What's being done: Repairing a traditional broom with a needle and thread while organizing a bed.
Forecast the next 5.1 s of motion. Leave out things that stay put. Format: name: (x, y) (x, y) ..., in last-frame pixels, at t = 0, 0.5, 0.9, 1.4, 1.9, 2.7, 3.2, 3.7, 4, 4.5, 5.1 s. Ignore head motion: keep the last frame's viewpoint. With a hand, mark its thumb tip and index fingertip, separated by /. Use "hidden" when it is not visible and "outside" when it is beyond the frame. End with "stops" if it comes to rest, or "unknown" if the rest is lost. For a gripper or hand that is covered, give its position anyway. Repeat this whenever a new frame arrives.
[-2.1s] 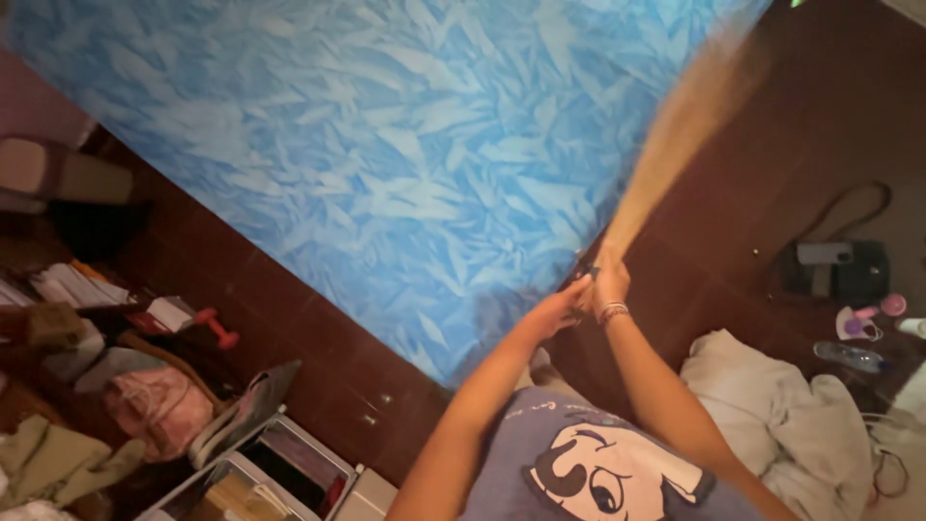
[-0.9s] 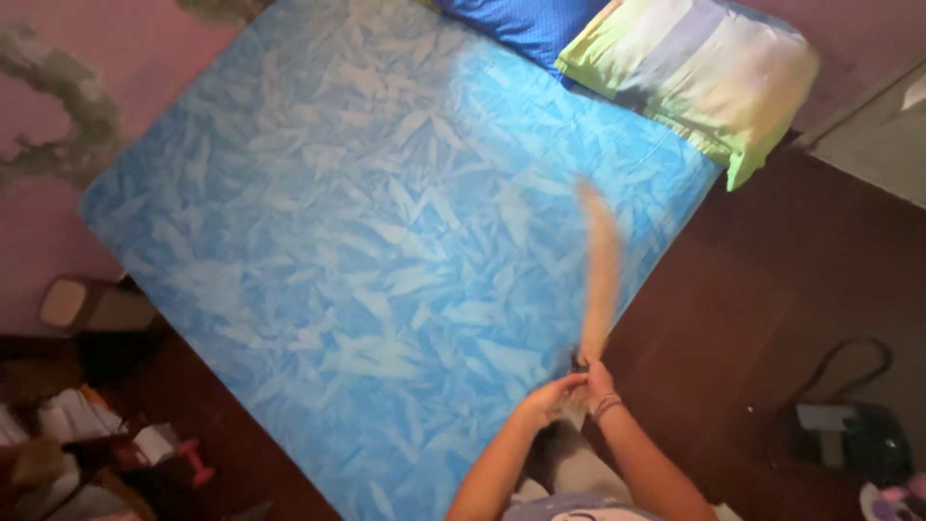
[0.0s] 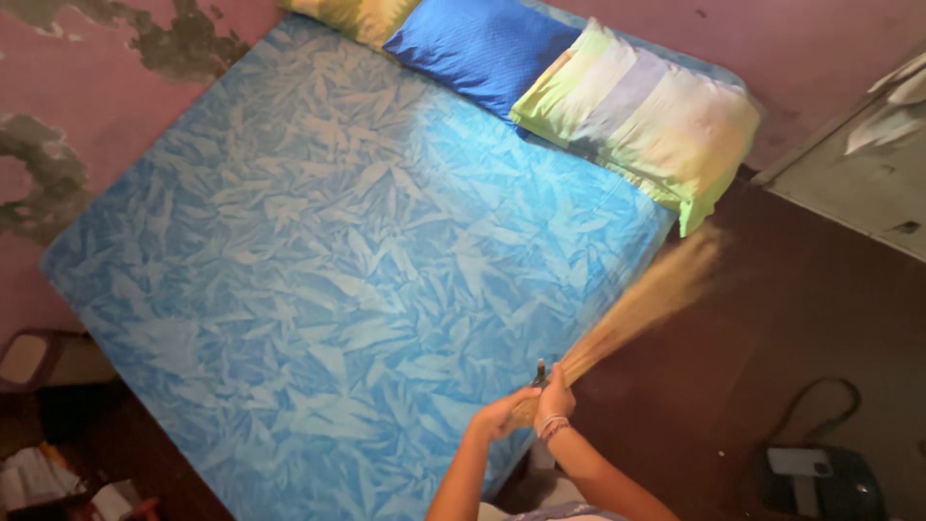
straw stick broom: (622, 321) (604, 336) (573, 319) (421, 385) (376, 401) (356, 405) (410, 346) (467, 293) (479, 275) (505, 228) (505, 228)
left hand: (538, 387)/(551, 396) (530, 392)/(540, 398) (516, 392)/(530, 396) (503, 426)/(518, 431) (465, 477)/(476, 465) (447, 486)/(459, 467) (477, 439)/(491, 427) (552, 363)/(558, 362) (544, 357)/(550, 352) (526, 394)/(531, 379) outside
right hand: (561, 362)/(549, 376) (548, 371)/(538, 383) (528, 369)/(520, 382) (477, 414)/(489, 433) (440, 448)/(449, 470) (414, 461)/(424, 457) (451, 413)/(459, 413) (533, 351)/(550, 341) (549, 334)/(562, 322) (527, 354)/(524, 356) outside

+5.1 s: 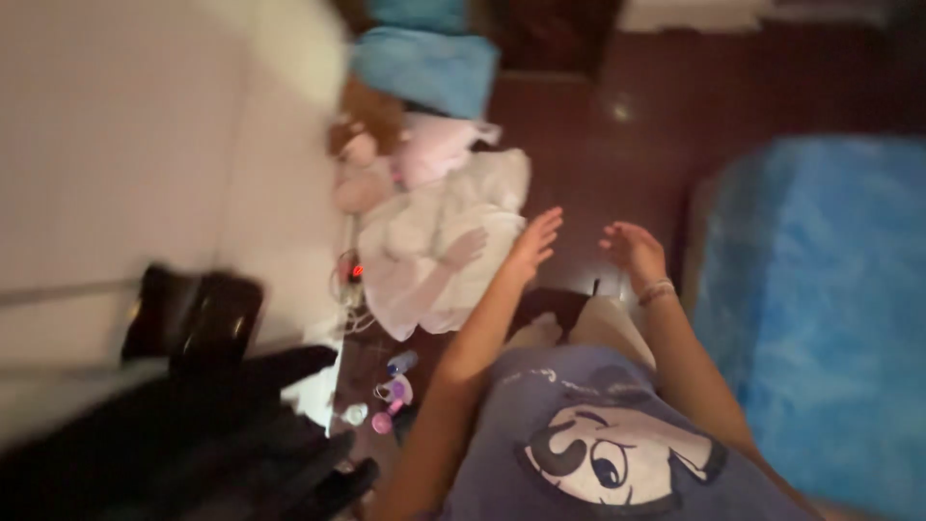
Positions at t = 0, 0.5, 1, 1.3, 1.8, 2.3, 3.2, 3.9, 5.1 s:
straw stick broom: outside outside outside outside outside outside outside outside (734, 465)
light blue bolster pillow: (424, 75) (424, 75) (424, 75) (371, 95) (389, 103) (387, 106) (590, 198) (669, 326) (685, 304)
left hand: (547, 215)/(561, 210) (485, 251)/(500, 241) (462, 195)/(470, 190) (449, 172)/(455, 169) (442, 170)/(443, 166) (424, 159)/(420, 163) (573, 221)/(584, 218) (635, 254)/(636, 251) (658, 386)/(652, 385)
right hand: (628, 228)/(619, 227) (557, 207)/(550, 212) (485, 160)/(489, 162) (458, 130)/(462, 112) (470, 124)/(473, 126) (477, 111)/(484, 119) (663, 273)/(641, 291) (617, 293)/(646, 298) (626, 421)/(622, 440)

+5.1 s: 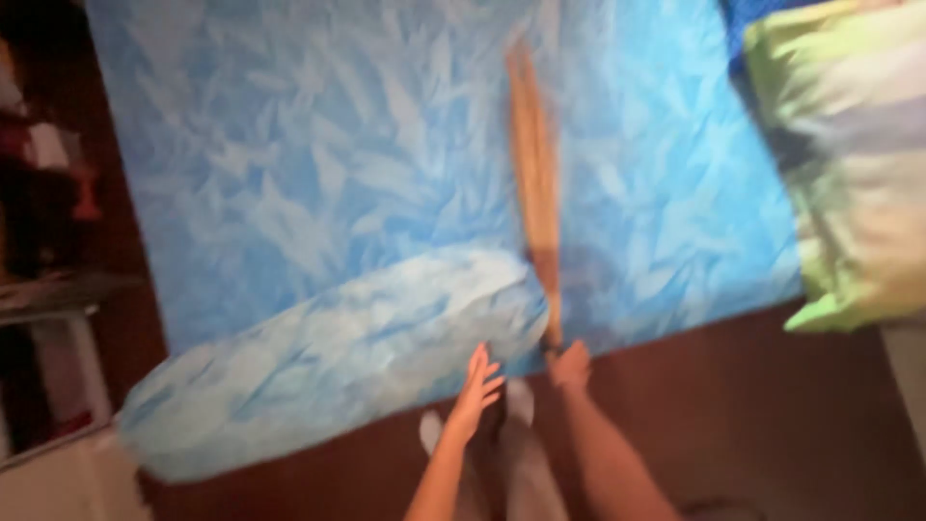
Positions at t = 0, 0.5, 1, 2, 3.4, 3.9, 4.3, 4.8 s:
straw stick broom: (538, 203) (542, 219) (600, 312) outside outside outside outside outside
left hand: (482, 357)/(484, 347) (505, 374)/(513, 374) (562, 447)/(569, 436) outside outside outside outside outside
right hand: (548, 349)/(575, 342) (564, 349)/(572, 346) (588, 419)/(568, 421) outside outside outside outside outside

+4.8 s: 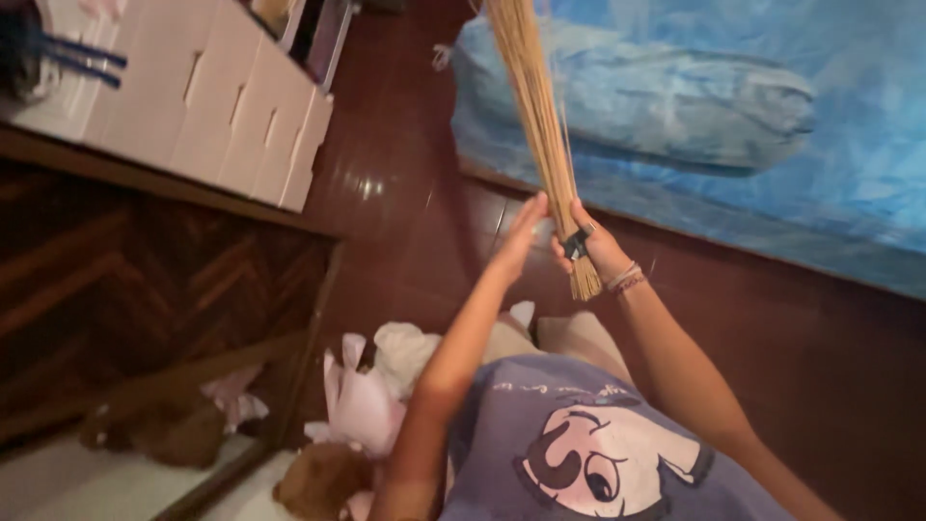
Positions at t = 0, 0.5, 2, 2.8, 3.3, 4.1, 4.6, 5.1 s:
straw stick broom: (541, 116) (382, 183) (443, 187) (461, 181) (453, 185) (446, 192) (455, 195) (457, 198)
thin loose broom sticks: hidden hidden (490, 139) (481, 177) (478, 176) (491, 159) stops
left hand: (538, 200)/(554, 200) (472, 255)/(474, 257) (491, 213)/(491, 211) (507, 246)/(507, 229) (510, 249)/(505, 232) (501, 244)/(494, 224) (502, 258)/(500, 229) (503, 250)/(501, 224)
right hand: (576, 200)/(548, 225) (505, 260)/(497, 278) (514, 184)/(515, 185) (493, 220)/(488, 215) (494, 237)/(494, 232) (498, 220)/(498, 222) (498, 214)/(494, 211) (491, 207)/(490, 200)

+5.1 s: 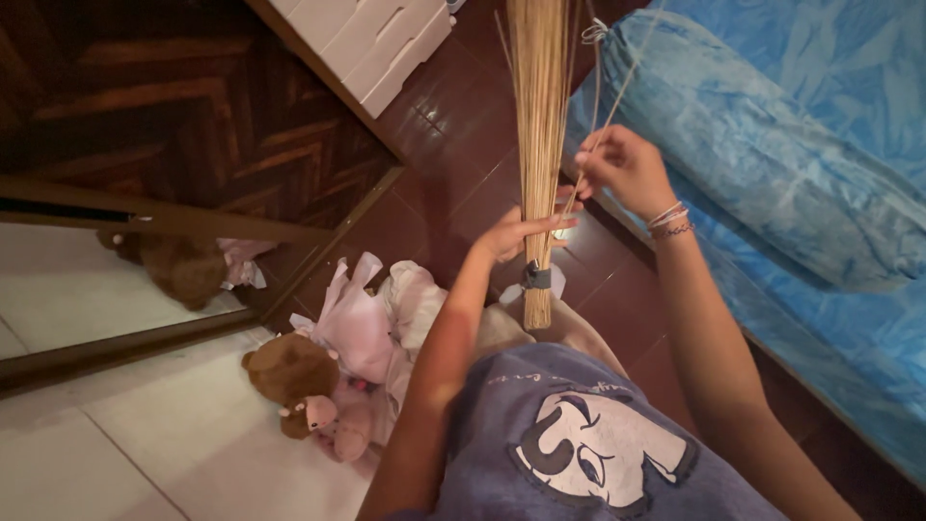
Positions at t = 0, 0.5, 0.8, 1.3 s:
straw stick broom: (541, 130) (540, 116) (541, 112) (559, 115)
thin loose broom sticks: (615, 104) (659, 113) (628, 125) (617, 115)
left hand: (557, 220)/(570, 190) (542, 201)/(547, 195) (544, 200)/(550, 192) (552, 189)/(571, 182)
right hand: (580, 160)/(583, 152) (639, 110)/(646, 104) (609, 133)/(619, 126) (587, 145)/(601, 141)

